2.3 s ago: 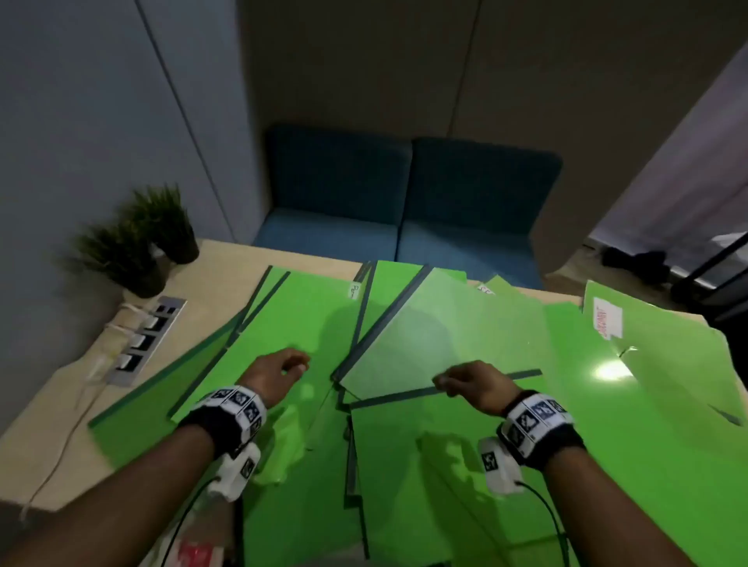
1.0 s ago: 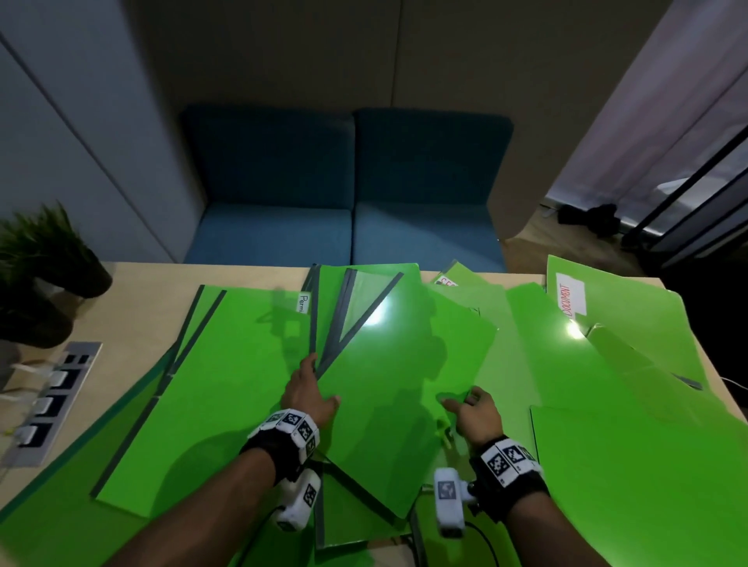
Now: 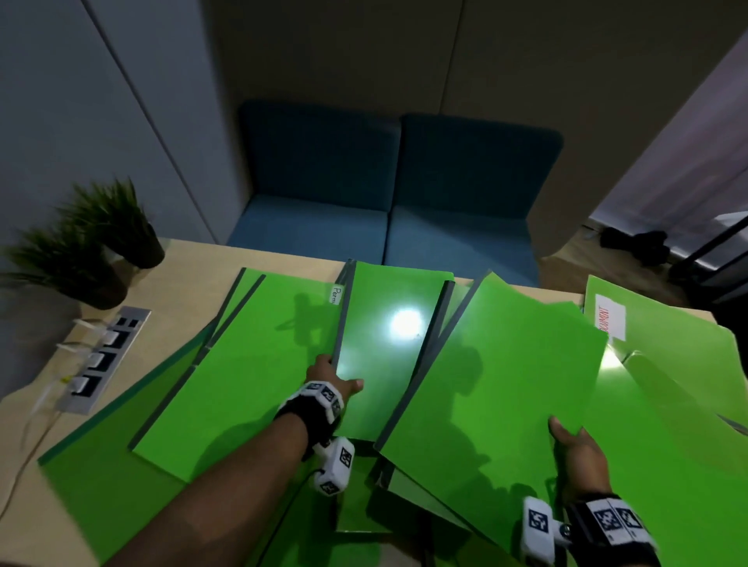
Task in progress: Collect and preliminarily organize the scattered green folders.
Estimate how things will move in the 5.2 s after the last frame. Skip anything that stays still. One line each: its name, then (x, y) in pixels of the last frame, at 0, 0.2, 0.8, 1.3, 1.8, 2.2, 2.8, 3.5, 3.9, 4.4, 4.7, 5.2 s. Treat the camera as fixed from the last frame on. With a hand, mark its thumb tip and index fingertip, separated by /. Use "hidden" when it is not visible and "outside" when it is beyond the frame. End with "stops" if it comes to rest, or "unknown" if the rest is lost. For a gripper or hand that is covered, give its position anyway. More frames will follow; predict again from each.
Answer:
green folder bunch with dark spines: (497, 403) (472, 400) (435, 385) (438, 402) (413, 421) (411, 436) (425, 435) (420, 438) (420, 439) (475, 403) (408, 444) (391, 446)
glossy green folder with grey spine: (388, 345) (352, 345) hidden hidden hidden hidden hidden hidden hidden hidden hidden hidden
plain green tabbed folder: (240, 295) (240, 295) (277, 370) (249, 326) (410, 415) (408, 431) (429, 431) (426, 433) (423, 434) hidden hidden hidden
green folder labelled Permits: (245, 374) (245, 374) (245, 374) (245, 374) (245, 374) (245, 374) (262, 375) (273, 392) (239, 394) (377, 381) (410, 434) (389, 441)
green folder with teal spine: (105, 468) (105, 468) (105, 468) (105, 468) (105, 468) (105, 468) (105, 468) (105, 468) (105, 468) (105, 468) (105, 468) (200, 419)
left hand: (363, 381)/(325, 358) (311, 382)/(292, 356) (238, 407)/(176, 383) (177, 347)/(181, 340) (346, 420)/(330, 386) (365, 429)/(333, 378) (224, 413)/(164, 397) (237, 424)/(195, 440) (187, 410)/(169, 365) (319, 400)/(315, 348) (351, 455)/(345, 391) (160, 428)/(124, 389)
right hand: (550, 419)/(559, 424) (523, 393)/(553, 411) (478, 389)/(510, 400) (482, 408)/(502, 412) (482, 386)/(466, 396) (455, 407)/(464, 411) (474, 411)/(495, 407) (468, 409)/(488, 413) (468, 411)/(498, 414) (471, 409)/(497, 414) (453, 398)/(480, 414) (438, 412)/(465, 415)

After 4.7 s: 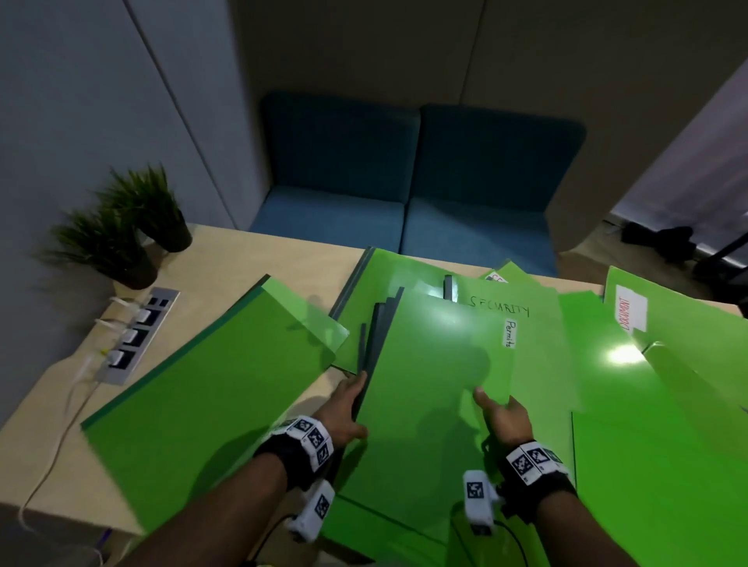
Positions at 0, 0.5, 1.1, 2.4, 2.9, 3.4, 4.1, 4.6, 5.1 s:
green folder bunch with dark spines: (427, 421) (412, 424) (413, 421) (432, 427) (399, 425) (551, 393) (574, 451) (575, 445) (567, 450)
green folder labelled Permits: (430, 409) (413, 417) (413, 414) (439, 416) hidden hidden hidden hidden hidden
green folder with teal spine: (210, 397) (225, 390) (246, 393) (327, 349) (411, 426) (574, 397) (614, 452) (610, 447) (598, 452)
pale green folder with handwritten SECURITY: (538, 357) (538, 357) (538, 357) (538, 357) (538, 357) (538, 357) (501, 355) (504, 361) (420, 323)
left hand: (371, 431)/(364, 371) (190, 400)/(157, 363) (221, 399)/(176, 370) (281, 357)/(274, 321) (367, 431)/(337, 378) (421, 371)/(406, 358) (462, 401)/(416, 368) (451, 400)/(434, 381) (349, 328)/(335, 312)
right hand: (470, 380)/(496, 398) (455, 394)/(481, 398) (455, 393)/(492, 395) (454, 387)/(495, 389) (445, 392)/(474, 390) (620, 376)/(638, 382) (641, 441)/(647, 444) (642, 441)/(643, 444) (640, 445)/(644, 451)

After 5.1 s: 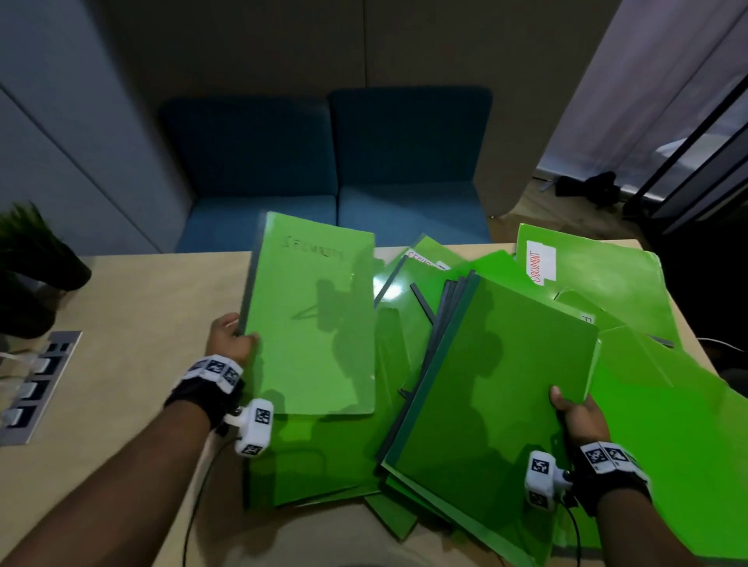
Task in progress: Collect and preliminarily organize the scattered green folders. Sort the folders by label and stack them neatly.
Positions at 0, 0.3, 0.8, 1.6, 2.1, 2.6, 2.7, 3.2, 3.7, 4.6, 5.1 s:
green folder bunch with dark spines: (493, 409) (496, 404) (518, 387) (616, 430) (571, 431) (575, 427) (576, 415) (416, 378) (333, 385) (339, 410) (335, 424)
green folder with teal spine: (493, 409) (496, 404) (518, 387) (616, 430) (571, 431) (575, 427) (576, 415) (415, 378) (333, 385) (339, 410) (335, 424)
pale green folder with handwritten SECURITY: (313, 318) (294, 335) (245, 305) (525, 358) (538, 337) (536, 326) (535, 313) (381, 319) hidden hidden hidden
left hand: (258, 335)/(244, 322) (252, 355)/(228, 338) (197, 328)/(185, 332) (447, 352)/(434, 348) (464, 323)/(423, 313) (457, 314)/(436, 301) (445, 308)/(424, 295) (319, 355)/(310, 336) (280, 388)/(260, 355) (278, 312)/(268, 285) (285, 314)/(270, 295)
right hand: (551, 390)/(560, 394) (548, 388)/(563, 393) (576, 376)/(576, 381) (693, 425)/(687, 418) (631, 419)/(641, 417) (635, 421)/(640, 415) (637, 411)/(638, 404) (468, 345)/(476, 333) (380, 333)/(394, 307) (376, 316)/(410, 286) (384, 317)/(399, 297)

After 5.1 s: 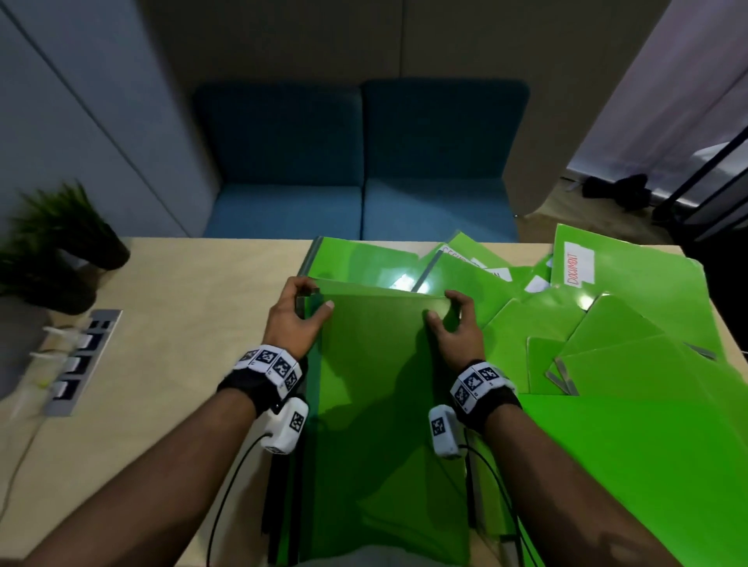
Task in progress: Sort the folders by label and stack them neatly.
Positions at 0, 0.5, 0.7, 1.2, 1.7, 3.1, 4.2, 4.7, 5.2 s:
green folder bunch with dark spines: (376, 415) (366, 414) (367, 414) (361, 406) (360, 409) (339, 408) (310, 406) (214, 431) (230, 434)
green folder with teal spine: (376, 415) (366, 414) (367, 414) (361, 406) (360, 409) (260, 331) hidden hidden hidden
bright green folder with grey spine: (643, 474) (643, 474) (643, 474) (643, 474) (643, 474) (358, 378) (325, 406) (220, 430) (239, 433)
translucent green folder: hidden hidden hidden hidden hidden hidden hidden (346, 400) (368, 381)
left hand: (330, 304)/(317, 284) (333, 301)/(308, 285) (326, 307)/(294, 276) (310, 351)/(302, 343) (308, 357)/(295, 348) (267, 359)/(271, 363) (267, 378)/(254, 368) (156, 401)/(132, 415) (177, 406)/(159, 416)
right hand: (426, 311)/(441, 293) (413, 314)/(429, 324) (415, 324)/(434, 325) (430, 320)/(430, 321) (425, 325)/(426, 318) (399, 286)/(411, 263) (374, 272)/(374, 271) (379, 375)/(409, 342) (401, 351)/(434, 346)

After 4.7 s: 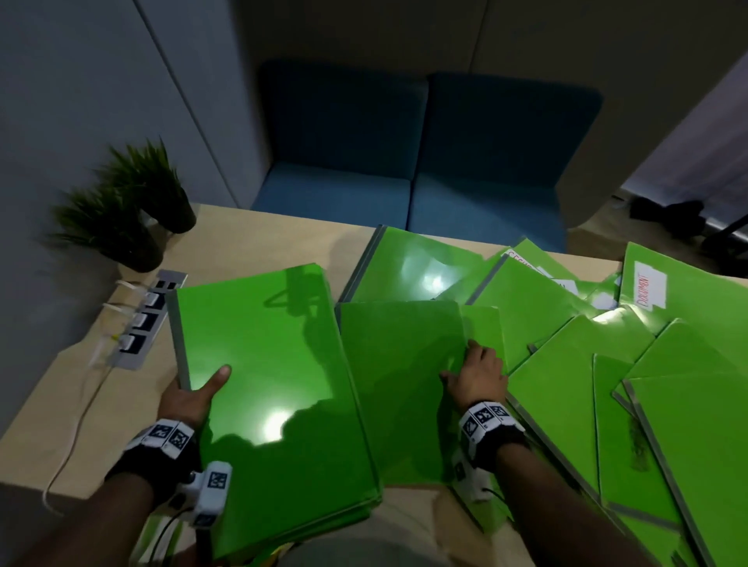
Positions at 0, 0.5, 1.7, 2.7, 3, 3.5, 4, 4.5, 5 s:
green folder bunch with dark spines: (275, 403) (288, 408) (289, 414) (291, 417) (286, 420) (286, 419) (289, 422) (271, 425) (251, 432)
translucent green folder: (403, 392) (426, 375) (303, 407) (296, 435) (288, 437) (288, 437) (293, 439) (269, 437) (244, 446)
translucent green folder with grey spine: (528, 306) (528, 306) (528, 306) (493, 326) (420, 365) (399, 354) (395, 294) (353, 296) (277, 444)
translucent green folder with grey spine: (561, 386) (561, 386) (561, 386) (561, 386) (561, 386) (495, 382) (425, 389) (379, 392) (340, 385)
left hand: (227, 366)/(199, 376) (244, 375)/(222, 381) (221, 374)/(222, 381) (247, 389)/(230, 391) (246, 391)/(230, 397) (246, 392)/(229, 398) (246, 392)/(228, 396) (248, 390)/(229, 392) (233, 386)/(218, 392)
right hand: (441, 371)/(472, 343) (466, 350)/(498, 350) (340, 375)/(361, 316) (434, 364)/(453, 337) (486, 358)/(504, 339) (479, 370)/(481, 333) (454, 357)/(481, 332) (436, 346)/(452, 332) (398, 339)/(401, 326)

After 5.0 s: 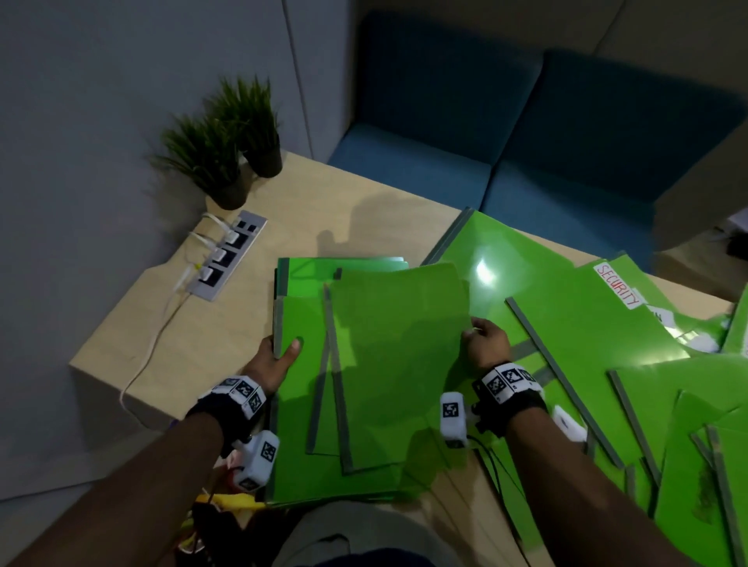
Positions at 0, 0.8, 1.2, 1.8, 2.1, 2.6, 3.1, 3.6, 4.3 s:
green folder bunch with dark spines: (306, 386) (350, 379) (353, 381) (352, 379) (350, 380) (346, 383) (339, 382) stops
translucent green folder with grey spine: (400, 362) (355, 388) (359, 392) (353, 392) (350, 394) (350, 397) (346, 397) (340, 397) (346, 398)
green folder with red SECURITY label: (590, 333) (590, 333) (590, 333) (590, 333) (590, 333) (553, 350) (622, 388) stops
clear green folder with grey spine: (654, 392) (654, 392) (654, 392) (654, 392) (654, 392) (654, 392) (647, 397) (510, 363) (496, 361)
plain green folder with grey spine: outside outside outside outside outside outside outside outside (635, 471)
left hand: (299, 339)/(281, 340) (312, 347)/(282, 336) (310, 349)/(276, 332) (311, 345)/(280, 333) (310, 342)/(283, 334) (308, 351)/(282, 338) stops
right hand: (468, 331)/(471, 318) (372, 311)/(396, 296) (360, 329)/(382, 300) (383, 327)/(419, 301) (399, 332)/(414, 312) (481, 372)/(497, 352) (586, 411)/(617, 393) (535, 412)/(532, 373) (615, 436)/(673, 401)

